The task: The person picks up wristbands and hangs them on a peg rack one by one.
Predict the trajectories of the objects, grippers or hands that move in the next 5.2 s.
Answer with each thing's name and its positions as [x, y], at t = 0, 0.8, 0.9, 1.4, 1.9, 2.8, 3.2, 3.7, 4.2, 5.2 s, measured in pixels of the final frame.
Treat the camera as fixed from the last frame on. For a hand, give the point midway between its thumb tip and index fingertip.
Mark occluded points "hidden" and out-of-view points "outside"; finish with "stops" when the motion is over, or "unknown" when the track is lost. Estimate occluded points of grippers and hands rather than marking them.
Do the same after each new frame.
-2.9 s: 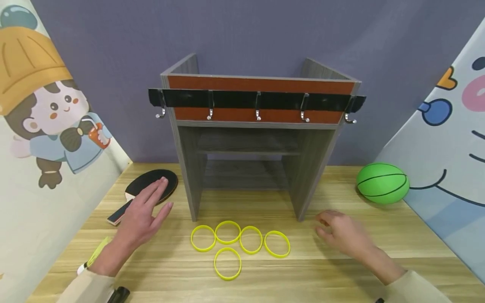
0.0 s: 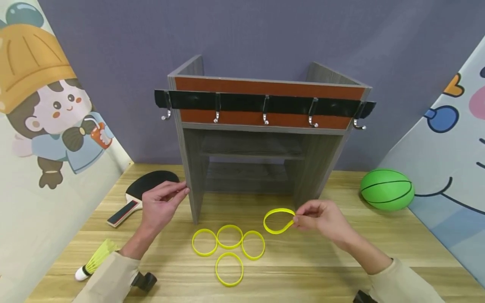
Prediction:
yellow silicone wristband: [279, 221] [243, 186] [237, 182] [212, 159] [189, 138] [174, 131] [173, 132] stops
right hand: [298, 221] [264, 187] [259, 183] [235, 161] [213, 143] [197, 138] [194, 140] [198, 149] [211, 171] [255, 223]

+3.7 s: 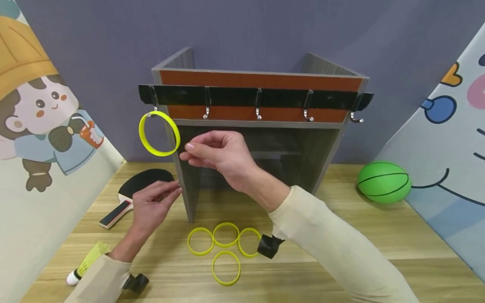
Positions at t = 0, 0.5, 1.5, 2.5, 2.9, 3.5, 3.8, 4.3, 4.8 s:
yellow silicone wristband: [249, 242] [249, 242] [249, 242] [249, 242] [249, 242] [250, 242] [250, 242] [258, 241] [260, 225]
right hand: [189, 146] [203, 170] [251, 221] [262, 237] [261, 237] [260, 237] [260, 238] [268, 236] [272, 223]

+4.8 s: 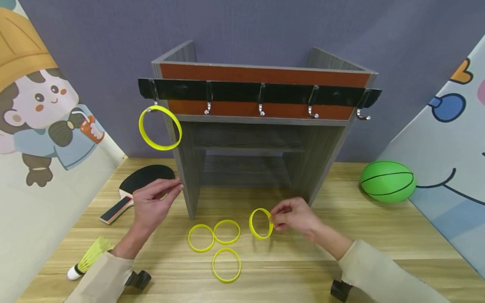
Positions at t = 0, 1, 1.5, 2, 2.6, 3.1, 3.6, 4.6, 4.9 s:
yellow silicone wristband: [261, 224] [239, 187] [225, 168] [214, 145] [210, 129] [206, 129] [205, 132] [209, 131] [209, 131]
right hand: [273, 221] [254, 181] [242, 162] [234, 139] [230, 126] [226, 127] [225, 131] [231, 147] [237, 169]

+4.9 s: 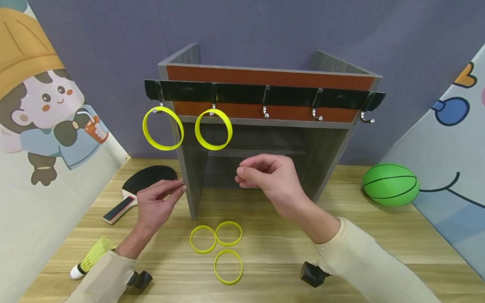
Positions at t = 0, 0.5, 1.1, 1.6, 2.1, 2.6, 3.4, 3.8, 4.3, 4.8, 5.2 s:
yellow silicone wristband: [228, 267] [228, 267] [228, 267] [228, 267] [228, 267] [228, 267] [231, 271] [237, 267] [248, 263] [260, 248] [269, 235]
right hand: [240, 170] [244, 205] [247, 232] [245, 255] [241, 263] [240, 266] [241, 264] [246, 259] [256, 252] [269, 236] [278, 221]

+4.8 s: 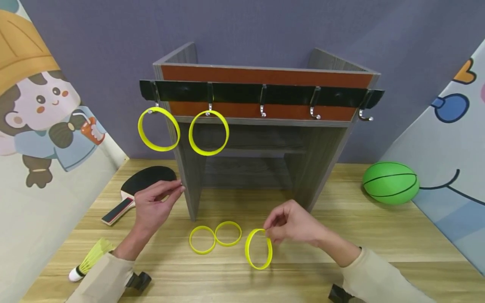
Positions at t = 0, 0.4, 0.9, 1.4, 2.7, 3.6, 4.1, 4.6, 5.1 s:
yellow silicone wristband: [258, 249] [267, 236] [267, 212] [266, 179] [268, 130] [257, 131] [255, 133] [261, 133] [261, 133]
right hand: [268, 237] [277, 222] [280, 199] [281, 171] [281, 131] [274, 132] [271, 136] [266, 148] [254, 186]

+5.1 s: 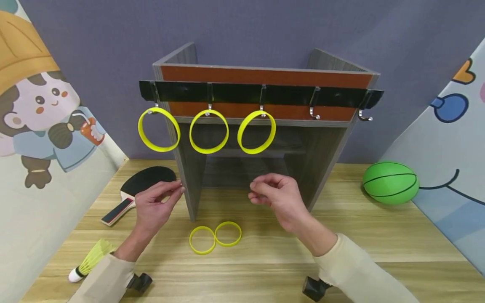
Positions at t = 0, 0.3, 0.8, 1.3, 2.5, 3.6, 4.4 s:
yellow silicone wristband: [228, 233] [228, 233] [228, 233] [228, 233] [228, 233] [233, 231] [248, 217]
right hand: [254, 186] [249, 202] [243, 224] [244, 230] [240, 231] [246, 229] [264, 216]

